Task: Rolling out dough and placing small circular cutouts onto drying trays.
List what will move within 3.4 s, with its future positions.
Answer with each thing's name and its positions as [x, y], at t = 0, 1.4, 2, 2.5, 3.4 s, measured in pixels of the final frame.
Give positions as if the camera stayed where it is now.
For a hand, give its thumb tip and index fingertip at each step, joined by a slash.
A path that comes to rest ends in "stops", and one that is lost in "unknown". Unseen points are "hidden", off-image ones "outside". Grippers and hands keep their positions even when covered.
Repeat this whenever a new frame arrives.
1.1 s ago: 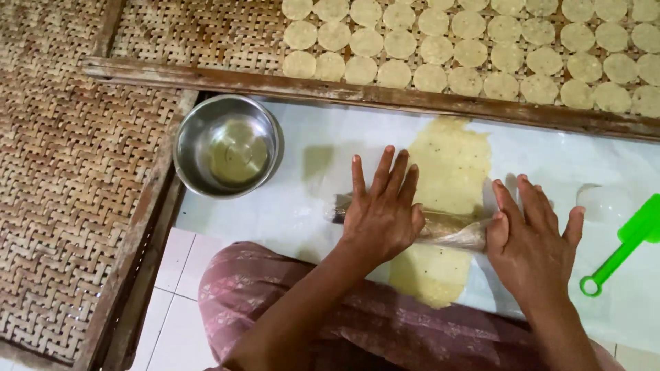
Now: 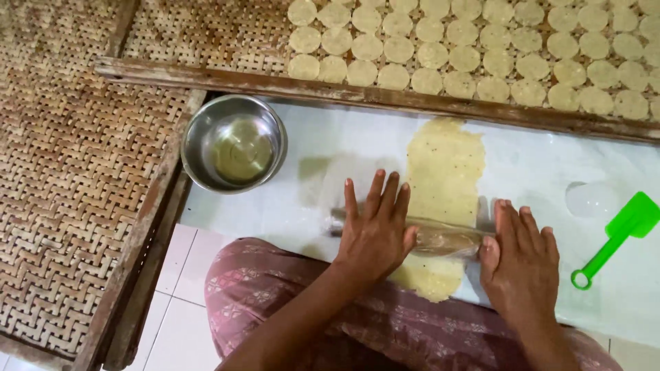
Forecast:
plastic-wrapped wooden rolling pin: [431, 236] [429, 236] [421, 223] [419, 228] [416, 259]
left hand: [415, 226]/[401, 184] [419, 220]/[409, 171] [418, 201]/[412, 150] [413, 205]/[401, 161] [398, 283]/[403, 240]
right hand: [492, 237]/[501, 203] [475, 235]/[489, 201] [462, 214]/[486, 176] [456, 225]/[468, 188] [456, 272]/[454, 243]

